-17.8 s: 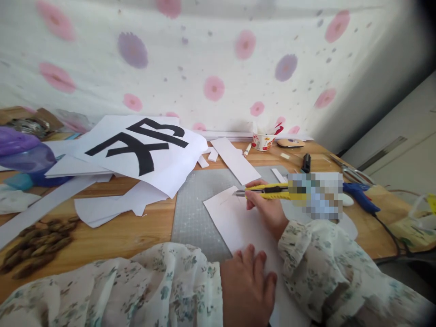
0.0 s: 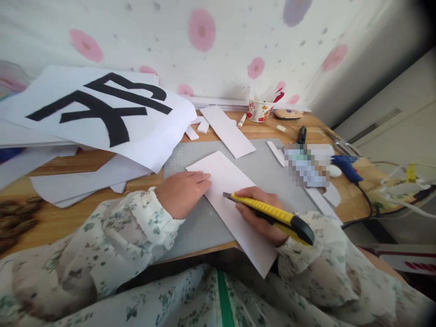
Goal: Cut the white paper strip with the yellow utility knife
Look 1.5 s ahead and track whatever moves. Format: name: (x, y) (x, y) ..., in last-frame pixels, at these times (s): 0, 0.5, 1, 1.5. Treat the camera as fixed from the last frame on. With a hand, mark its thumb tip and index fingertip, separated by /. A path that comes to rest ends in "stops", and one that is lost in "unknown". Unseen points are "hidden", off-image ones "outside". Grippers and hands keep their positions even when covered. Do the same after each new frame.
yellow utility knife: (271, 215) (253, 199) (258, 211) (273, 227)
wide white paper strip: (235, 204) (225, 196) stops
right hand: (239, 206)/(236, 198) (225, 194)/(224, 186) (230, 201)/(228, 193) (240, 212)/(236, 204)

